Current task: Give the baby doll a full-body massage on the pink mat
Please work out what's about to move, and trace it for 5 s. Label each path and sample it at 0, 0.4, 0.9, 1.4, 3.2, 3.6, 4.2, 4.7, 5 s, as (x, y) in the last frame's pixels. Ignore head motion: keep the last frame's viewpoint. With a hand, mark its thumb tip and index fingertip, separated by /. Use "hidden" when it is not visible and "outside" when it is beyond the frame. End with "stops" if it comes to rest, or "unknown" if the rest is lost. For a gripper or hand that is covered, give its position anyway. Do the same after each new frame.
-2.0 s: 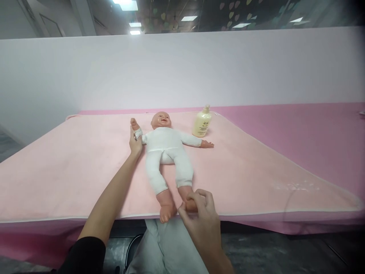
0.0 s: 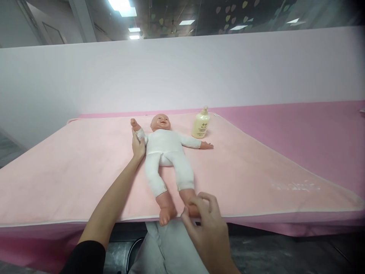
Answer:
baby doll with white cloth body: (164, 151) (164, 150) (164, 149) (163, 151) (159, 146) stops
left hand: (142, 139)/(132, 127) (145, 142)/(147, 131) (147, 143)/(152, 132) (138, 138)/(134, 134) (140, 137)/(131, 135) (135, 135)/(132, 135) stops
right hand: (191, 208)/(189, 204) (182, 179)/(181, 174) (178, 165)/(174, 160) (188, 210)/(184, 203) unknown

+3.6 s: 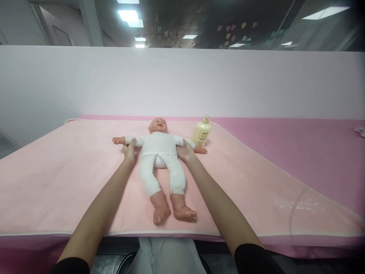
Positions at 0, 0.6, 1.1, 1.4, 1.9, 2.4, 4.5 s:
left hand: (135, 139)/(132, 139) (130, 137)/(130, 137) (132, 139)/(130, 137) (132, 139)/(131, 138) (132, 139)/(131, 138) (132, 139)/(131, 138) (122, 138)/(120, 139)
right hand: (182, 140)/(177, 140) (200, 142)/(198, 141) (197, 143)/(197, 142) (196, 142)/(197, 141) (192, 146)/(198, 142) (191, 146)/(198, 143) (203, 141)/(207, 142)

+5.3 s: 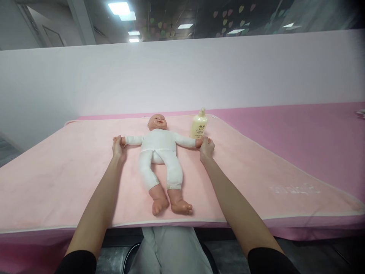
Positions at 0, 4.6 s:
left hand: (121, 136)/(120, 137) (110, 139)/(119, 144)

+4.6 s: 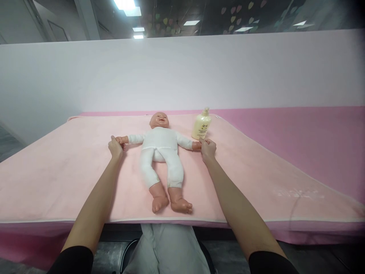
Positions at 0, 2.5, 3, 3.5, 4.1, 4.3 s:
left hand: (112, 136)/(121, 141) (114, 136)/(122, 142) (122, 135)/(124, 141) (112, 135)/(122, 140) (119, 134)/(123, 140) (114, 134)/(123, 141)
right hand: (200, 139)/(203, 144) (201, 139)/(200, 144) (197, 139)/(197, 143) (199, 137)/(201, 140) (204, 136)/(202, 141) (211, 134)/(201, 140)

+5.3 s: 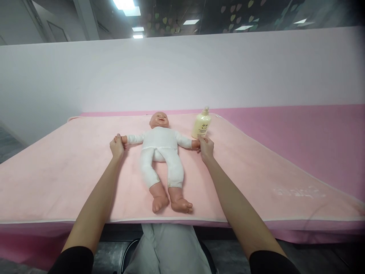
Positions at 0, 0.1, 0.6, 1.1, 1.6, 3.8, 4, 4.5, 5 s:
right hand: (197, 137)/(198, 138) (196, 139)/(198, 138) (200, 139)/(199, 139) (206, 136)/(201, 139) (197, 138)/(199, 138) (203, 137)/(204, 137) (202, 137)/(202, 138) stops

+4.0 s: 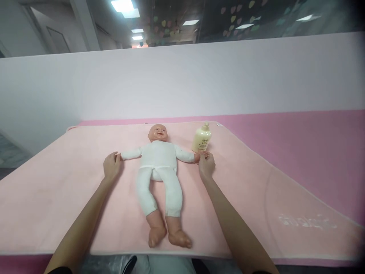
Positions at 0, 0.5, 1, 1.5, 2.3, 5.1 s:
baby doll with white cloth body: (158, 167) (158, 162) (158, 160) (157, 161) (158, 163) (163, 173)
right hand: (202, 153)/(203, 152) (200, 154)/(202, 153) (199, 153)/(201, 153) (200, 154)/(201, 153) (203, 164)/(208, 158) (164, 115)/(176, 108)

